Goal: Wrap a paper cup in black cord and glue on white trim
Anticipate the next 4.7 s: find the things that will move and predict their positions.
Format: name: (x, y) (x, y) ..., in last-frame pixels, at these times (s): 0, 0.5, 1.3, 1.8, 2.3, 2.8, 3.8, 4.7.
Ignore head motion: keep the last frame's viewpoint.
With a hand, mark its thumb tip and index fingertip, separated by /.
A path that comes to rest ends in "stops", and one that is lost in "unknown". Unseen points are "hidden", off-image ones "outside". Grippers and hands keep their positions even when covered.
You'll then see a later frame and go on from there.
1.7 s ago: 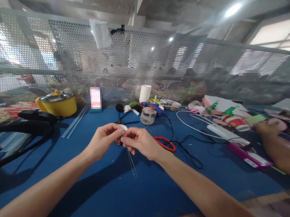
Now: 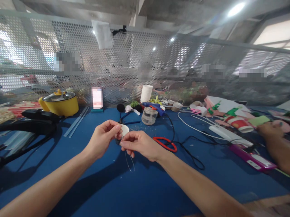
thin silver wire: (126, 154) (125, 154) (119, 139) (118, 136) (118, 137) (117, 138) (119, 140) (110, 132)
left hand: (123, 126)/(119, 130) (123, 126)/(119, 130) (114, 118)/(110, 121) (110, 115)/(108, 119) (109, 116)/(108, 120) (108, 116)/(108, 120) (109, 116)/(109, 120) (127, 148)/(135, 153)
right hand: (119, 143)/(122, 146) (118, 144)/(122, 145) (119, 149)/(123, 152) (120, 148)/(124, 149) (119, 149)/(124, 151) (120, 153)/(122, 152) (122, 152)/(126, 154) (127, 156)/(131, 158)

